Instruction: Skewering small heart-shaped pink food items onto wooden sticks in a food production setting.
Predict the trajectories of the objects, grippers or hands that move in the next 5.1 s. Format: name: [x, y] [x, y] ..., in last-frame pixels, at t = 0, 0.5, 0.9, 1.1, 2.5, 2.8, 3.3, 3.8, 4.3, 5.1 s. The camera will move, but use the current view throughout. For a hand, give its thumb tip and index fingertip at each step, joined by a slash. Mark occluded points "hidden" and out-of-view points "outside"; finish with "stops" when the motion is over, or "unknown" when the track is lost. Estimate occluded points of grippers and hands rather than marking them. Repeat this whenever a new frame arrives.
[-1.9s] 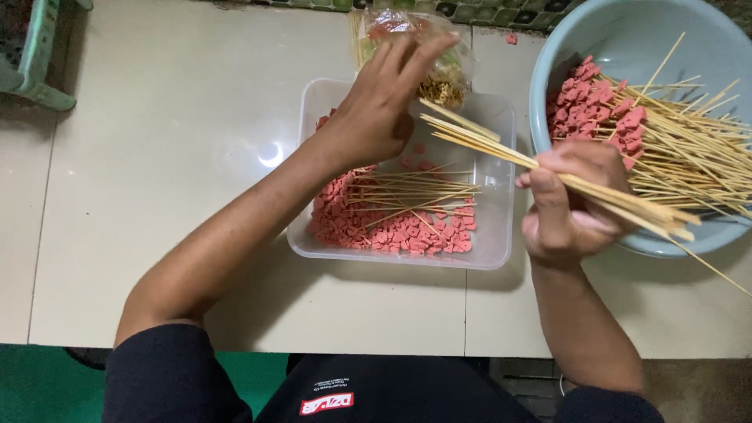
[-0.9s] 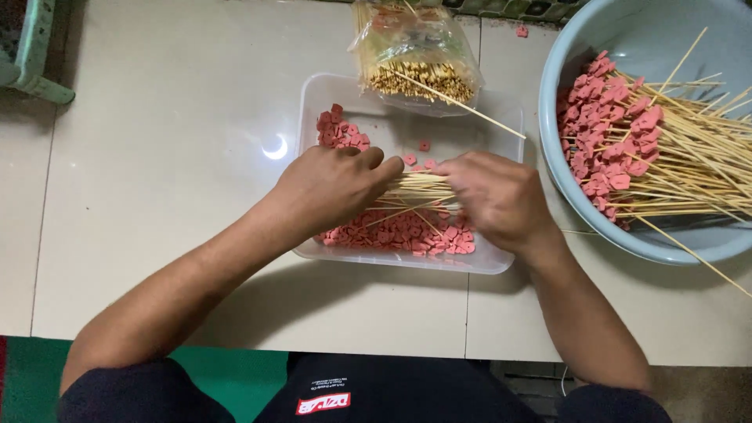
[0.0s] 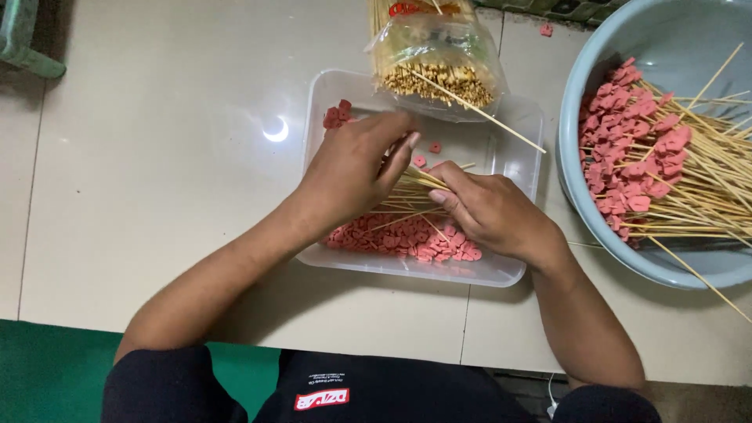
bundle of wooden skewers: [452, 188] [450, 178] [473, 131] [467, 107] [455, 174] [449, 185] [447, 206] [455, 181] [470, 171] [471, 174]
left hand: [406, 141]/[413, 138] [369, 96]/[420, 125] [409, 120]/[413, 119] [403, 124]/[413, 110] [436, 120]/[469, 98] [428, 103]/[459, 101] [404, 172]/[387, 189] [397, 103]/[412, 144] [423, 169]/[420, 154] [425, 161]/[420, 159]
right hand: [437, 194]/[434, 190] [455, 192]/[442, 180] [492, 143]/[493, 109] [482, 135]/[493, 85] [461, 186]/[447, 173] [448, 195]/[439, 196] [432, 208]/[435, 210] [456, 192]/[450, 191] [474, 190]/[467, 172] [473, 193]/[471, 174]

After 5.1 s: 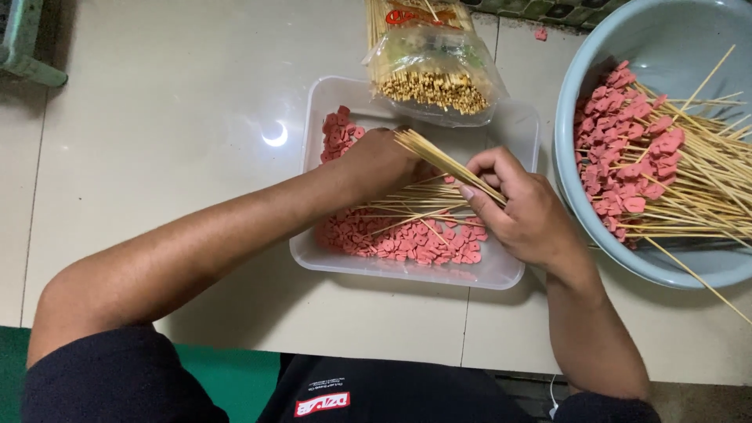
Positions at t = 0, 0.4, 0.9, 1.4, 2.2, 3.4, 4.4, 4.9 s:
bundle of wooden skewers: [464, 174] [471, 166] [459, 178] [461, 177] [503, 144] [445, 196] [520, 138] [520, 146]
small pink heart-shaped piece: hidden [402, 151] [396, 139] [395, 140] [387, 134] hidden hidden hidden
left hand: [418, 162]/[414, 159] [396, 163]/[398, 144] [395, 148]/[395, 132] [392, 147]/[392, 132] [372, 126]/[381, 129] [339, 174]/[355, 165] [436, 150]/[434, 135] [430, 162]/[422, 136]
right hand: [466, 192]/[464, 174] [470, 190]/[462, 169] [471, 203]/[467, 190] [469, 202]/[465, 187] [492, 167]/[499, 158] [451, 212]/[438, 193] [508, 150]/[489, 139] [504, 153]/[510, 142]

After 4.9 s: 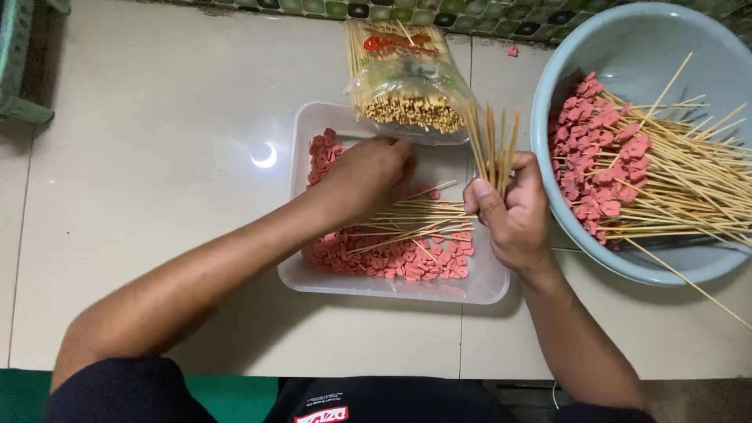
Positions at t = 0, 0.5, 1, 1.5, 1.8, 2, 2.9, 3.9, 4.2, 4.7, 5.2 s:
bundle of wooden skewers: [496, 170] [471, 183] [456, 191] [454, 190] [455, 191] [457, 190] [460, 180] [427, 240] [432, 230] [428, 209] [454, 199]
small pink heart-shaped piece: hidden [384, 144] [380, 155] [378, 156] [382, 163] [391, 161] [344, 144] hidden hidden hidden hidden
single wooden skewer: hidden hidden [440, 193] [441, 196] [443, 199] [445, 200] [415, 170] hidden hidden hidden hidden
left hand: [412, 187]/[404, 161] [380, 157]/[386, 134] [373, 157]/[386, 141] [371, 161]/[385, 140] [377, 170]/[387, 148] [374, 166]/[381, 142] [337, 147]/[338, 145] [315, 225]/[310, 218] [320, 224]/[313, 217] [318, 215]/[320, 201] [342, 165]/[341, 150]
right hand: [480, 178]/[486, 167] [457, 196]/[459, 183] [445, 203]/[446, 198] [444, 205]/[442, 198] [443, 206]/[441, 201] [448, 200]/[445, 199] [456, 189]/[457, 164] [434, 240]/[422, 222] [439, 227]/[425, 211] [441, 215]/[428, 191] [455, 206]/[448, 196]

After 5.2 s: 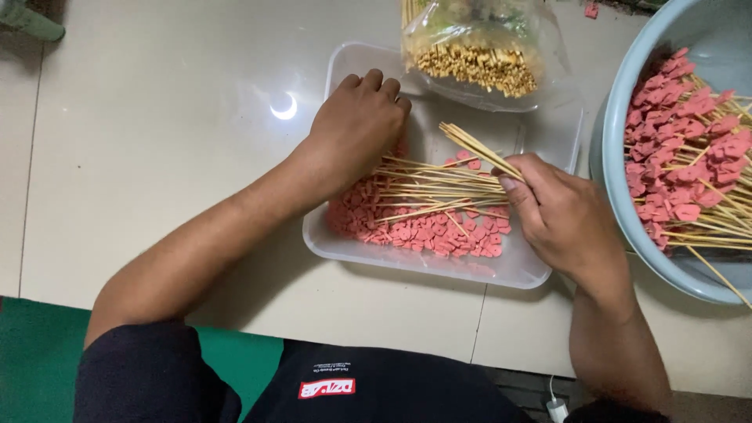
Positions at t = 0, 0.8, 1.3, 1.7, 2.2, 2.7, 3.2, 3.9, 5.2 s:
bundle of wooden skewers: [511, 170] [513, 172] [527, 166] [520, 170] [522, 173] [523, 176] [629, 191] [489, 217] [546, 165]
small pink heart-shaped piece: hidden hidden [454, 115] [453, 109] [456, 117] [464, 128] [444, 131] hidden hidden
left hand: [386, 120]/[387, 104] [387, 130]/[406, 113] [447, 126]/[449, 115] [449, 119]/[450, 104] [452, 123]/[454, 108] [454, 124]/[458, 118] [428, 137]/[432, 131] [370, 190]/[364, 180] [443, 148]/[462, 144]
right hand: [511, 179]/[504, 167] [512, 183]/[495, 166] [516, 181]/[520, 163] [517, 188]/[519, 176] [512, 188]/[517, 176] [518, 194]/[521, 180] [610, 170]/[650, 164] [491, 222]/[480, 200] [543, 178]/[525, 161]

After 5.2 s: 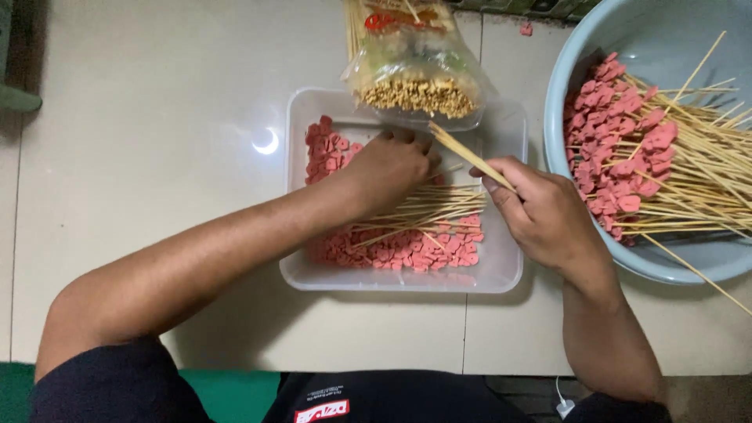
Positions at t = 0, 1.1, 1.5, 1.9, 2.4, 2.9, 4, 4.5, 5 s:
bundle of wooden skewers: [493, 174] [491, 176] [476, 187] [469, 192] [472, 194] [473, 192] [448, 207] [446, 229] [472, 200]
small pink heart-shaped piece: hidden hidden [396, 134] [396, 140] [397, 143] [399, 148] [349, 171] hidden hidden
single wooden skewer: hidden hidden [466, 186] [462, 193] [464, 194] [466, 196] [404, 195] hidden hidden
left hand: [404, 168]/[422, 162] [422, 183]/[419, 165] [396, 149]/[386, 135] [397, 155]/[387, 139] [397, 158]/[386, 143] [394, 157]/[392, 138] [341, 172]/[337, 174] [324, 214]/[318, 196] [341, 208]/[349, 190]
right hand: [493, 187]/[475, 172] [491, 187]/[470, 166] [476, 204]/[468, 186] [466, 207]/[460, 190] [471, 208]/[463, 193] [469, 205]/[461, 191] [473, 215]/[455, 187] [458, 232]/[438, 210] [479, 214]/[474, 201]

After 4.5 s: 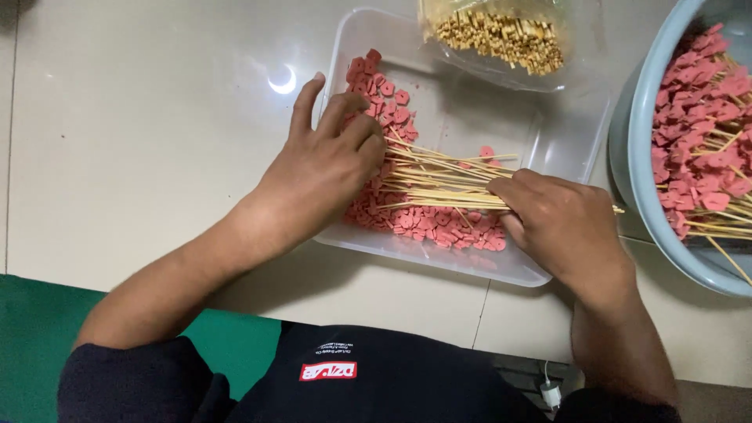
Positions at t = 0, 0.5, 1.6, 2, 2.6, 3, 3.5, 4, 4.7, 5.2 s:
bundle of wooden skewers: [499, 202] [540, 175] [558, 156] [568, 145] [547, 161] [558, 162] [558, 164] [568, 156] stops
left hand: [374, 165]/[370, 145] [396, 161]/[408, 142] [475, 141]/[468, 143] [481, 144]/[496, 127] [483, 95]/[505, 77] [488, 99]/[511, 81] [490, 96]/[510, 80] [487, 96]/[507, 79] [489, 103]/[511, 83] [485, 107]/[507, 85]
right hand: [513, 208]/[495, 180] [544, 191]/[541, 176] [557, 163]/[537, 160] [571, 159]/[542, 145] [542, 180]/[541, 164] [549, 177]/[553, 167] [548, 176]/[551, 171] [558, 169]/[550, 167] [551, 170]/[539, 164] [553, 170]/[541, 165]

